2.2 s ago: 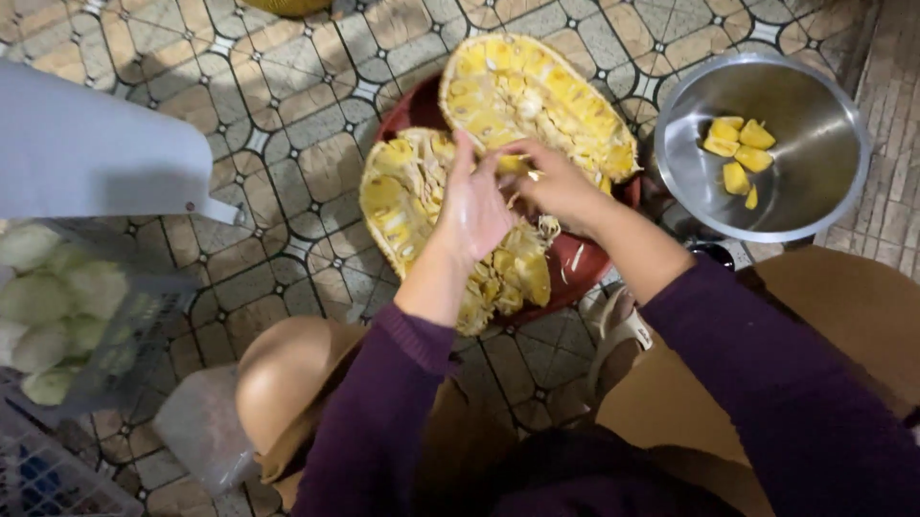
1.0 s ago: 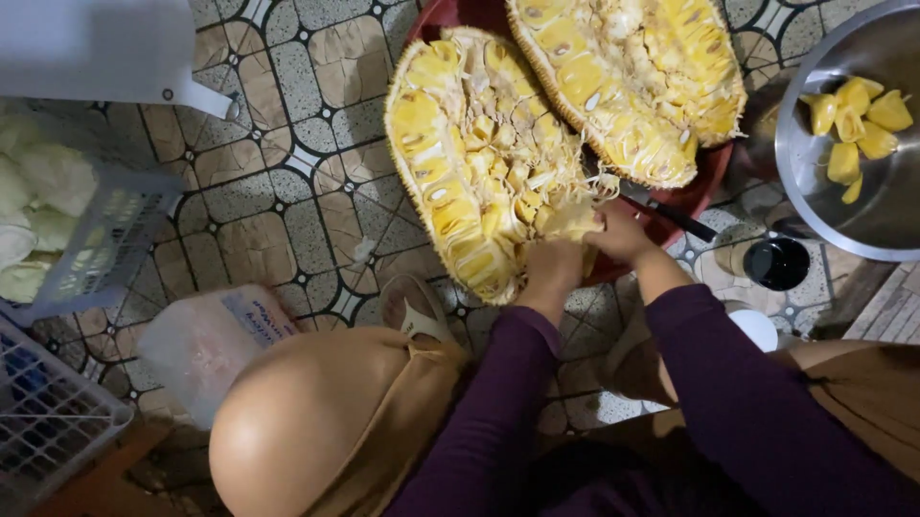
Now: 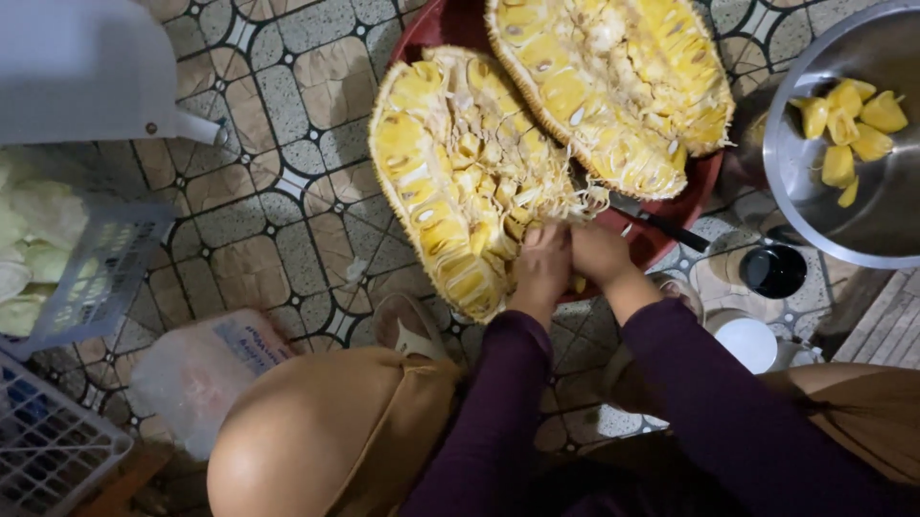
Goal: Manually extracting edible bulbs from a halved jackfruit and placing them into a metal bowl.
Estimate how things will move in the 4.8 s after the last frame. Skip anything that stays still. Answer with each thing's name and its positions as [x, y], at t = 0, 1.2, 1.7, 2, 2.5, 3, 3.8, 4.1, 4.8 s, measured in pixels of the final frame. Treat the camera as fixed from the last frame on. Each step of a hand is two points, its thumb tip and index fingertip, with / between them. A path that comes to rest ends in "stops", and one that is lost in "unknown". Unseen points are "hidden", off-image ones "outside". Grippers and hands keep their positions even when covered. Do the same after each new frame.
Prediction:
left hand: [566, 248]/[568, 232] [543, 234]/[550, 223] [548, 237]/[545, 223] [518, 210]/[523, 204] [578, 256]/[573, 248] [570, 259]/[579, 246] [569, 250]/[582, 243] [568, 238]/[582, 241] [569, 228]/[570, 235]
right hand: [560, 243]/[564, 236] [571, 243]/[569, 242] [569, 251]/[564, 247] [561, 262]/[583, 229] [560, 267]/[586, 245] [571, 258]/[580, 238] [573, 252]/[587, 246] [575, 249]/[582, 245] [566, 255]/[573, 252]

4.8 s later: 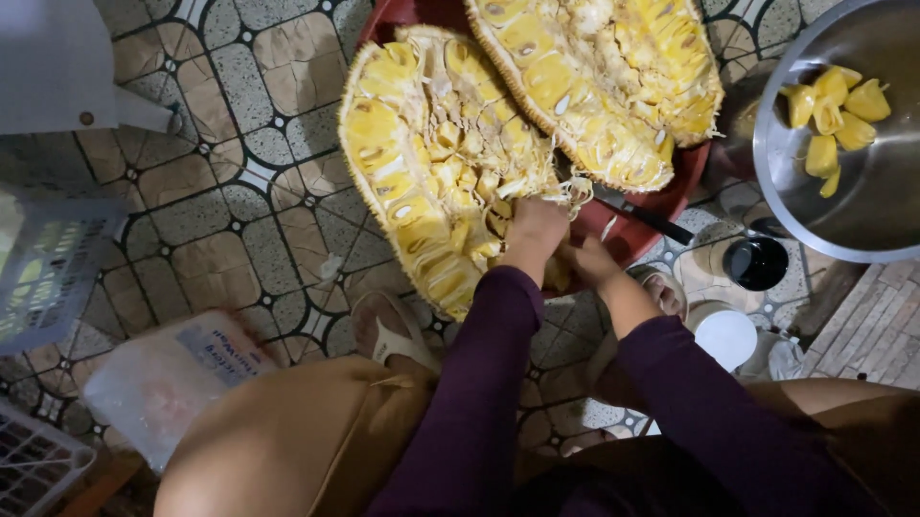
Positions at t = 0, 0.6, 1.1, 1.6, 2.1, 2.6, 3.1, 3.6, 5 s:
yellow jackfruit bulb: hidden hidden [555, 224] [549, 184] [491, 131] [594, 176] [853, 116] stops
left hand: [554, 218]/[554, 224] [552, 225]/[551, 234] [561, 242]/[553, 223] [571, 191]/[550, 182] [463, 105]/[513, 120] [619, 162]/[601, 171] [542, 238]/[536, 246] [573, 247]/[566, 258] [581, 232]/[579, 244]
right hand: [550, 245]/[557, 241] [554, 251]/[550, 234] [543, 249]/[545, 233] [566, 223]/[571, 197] [543, 230]/[542, 215] [617, 161]/[611, 155] [621, 223]/[620, 213] [549, 274]/[571, 268] [570, 251]/[576, 257]

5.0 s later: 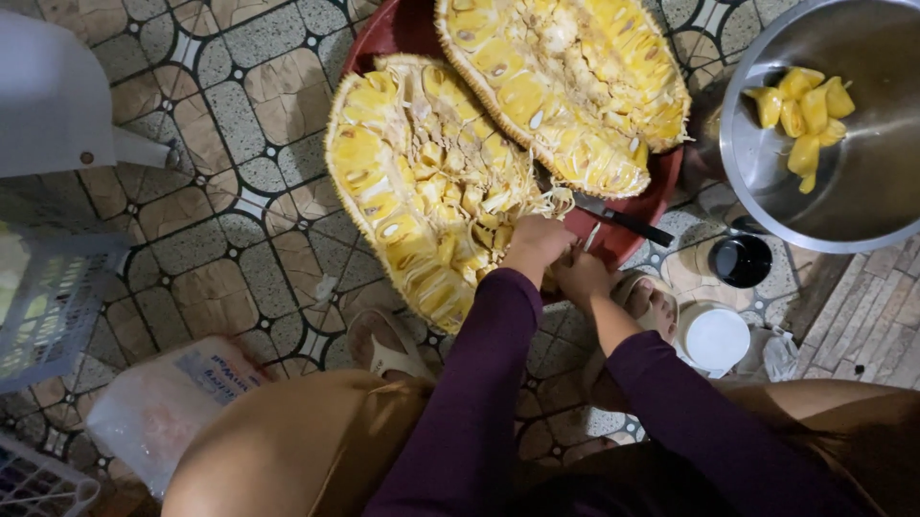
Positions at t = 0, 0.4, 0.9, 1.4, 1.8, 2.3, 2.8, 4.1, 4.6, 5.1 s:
yellow jackfruit bulb: hidden hidden hidden hidden hidden hidden hidden [609, 109] [643, 139] [583, 153]
left hand: [562, 236]/[562, 248] [560, 238]/[560, 247] [545, 256]/[544, 263] [534, 242]/[532, 247] [526, 229]/[526, 237] [538, 243]/[537, 250] [526, 233]/[529, 244] [603, 126]/[609, 113] [615, 122]/[631, 106] [556, 108]/[588, 128]
right hand: [553, 255]/[561, 261] [564, 253]/[565, 255] [548, 259]/[556, 254] [516, 259]/[525, 262] [523, 282]/[533, 260] [529, 291]/[523, 266] [526, 287]/[532, 270] [630, 143]/[635, 103] [622, 162]/[642, 101] [602, 169]/[601, 160]

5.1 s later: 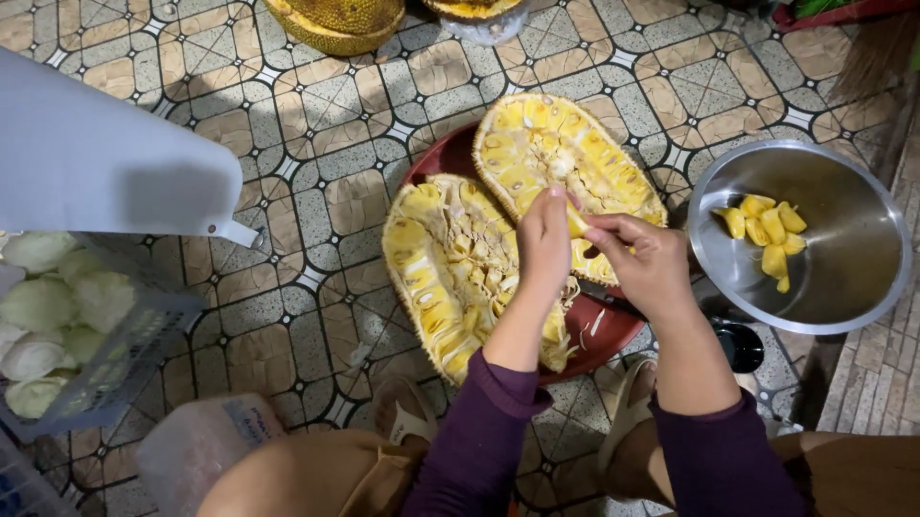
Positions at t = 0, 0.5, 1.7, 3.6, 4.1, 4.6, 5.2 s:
yellow jackfruit bulb: [575, 220] [577, 229] [590, 215] hidden [730, 256] stops
yellow jackfruit bulb: hidden hidden hidden hidden hidden [554, 322] [586, 247]
left hand: [556, 191]/[579, 207] [558, 195]/[580, 222] [595, 215]/[599, 171] [542, 319]/[529, 329] [536, 324]/[539, 327] [536, 326]/[541, 328] [577, 245]/[578, 235]
right hand: [588, 228]/[587, 222] [599, 231]/[593, 237] [633, 215]/[621, 196] [641, 285]/[639, 285] [566, 342]/[551, 324] [554, 329]/[549, 317] [594, 252]/[589, 247]

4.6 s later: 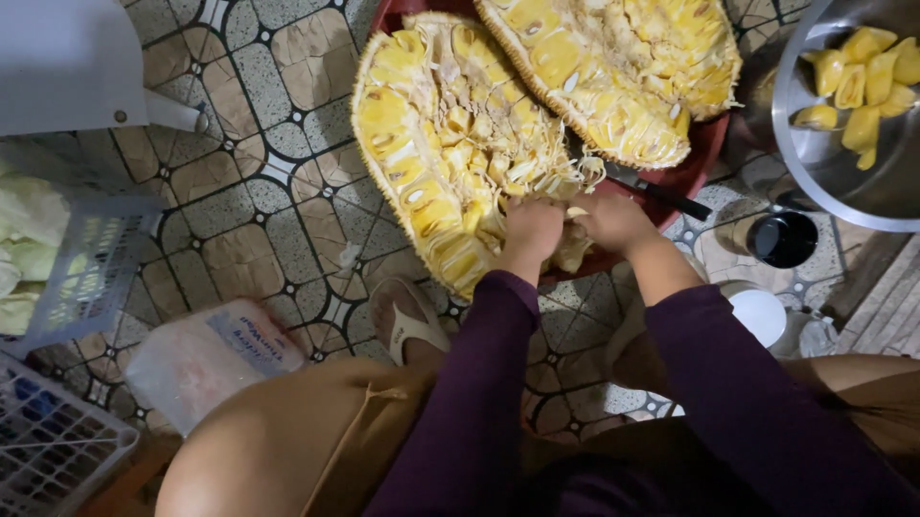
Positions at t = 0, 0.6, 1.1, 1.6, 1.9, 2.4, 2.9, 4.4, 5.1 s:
yellow jackfruit bulb: [574, 213] [632, 123] [633, 134] [648, 125] [641, 116] [616, 121] [602, 109] [610, 122] [611, 96]
left hand: [552, 218]/[557, 218] [623, 125]/[625, 108] [633, 132]/[637, 119] [646, 130]/[648, 117] [647, 130]/[642, 117] [624, 140]/[627, 125] [634, 117]/[628, 121] [611, 137]/[610, 123] [629, 114]/[633, 88]
right hand: [574, 221]/[568, 206] [642, 129]/[635, 120] [641, 112]/[648, 108] [680, 108]/[667, 111] [676, 107]/[664, 111] [685, 115]/[674, 106] [640, 121]/[636, 112] [645, 138]/[639, 131] [662, 124]/[665, 118]

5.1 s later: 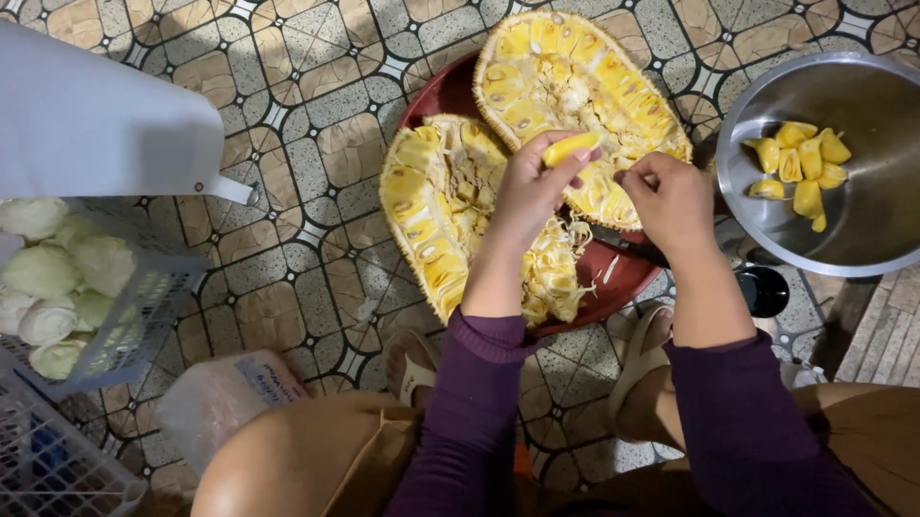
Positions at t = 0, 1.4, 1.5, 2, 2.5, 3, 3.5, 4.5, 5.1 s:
yellow jackfruit bulb: [571, 148] [618, 150] [622, 152] [629, 173] [619, 164] [596, 163] [582, 174] hidden hidden
left hand: [583, 158]/[586, 143] [612, 158]/[619, 150] [616, 159]/[623, 153] [631, 188]/[623, 186] [621, 169]/[632, 174] [601, 168]/[602, 193] [576, 170]/[590, 173] [529, 273]/[545, 249] [533, 266]/[533, 274]
right hand: [624, 180]/[626, 176] [641, 153]/[642, 146] [636, 155]/[641, 148] [640, 160]/[645, 157] [637, 179]/[640, 164] [610, 171]/[607, 161] [606, 230]/[604, 219] [742, 174]/[749, 171] [543, 288]/[548, 282]

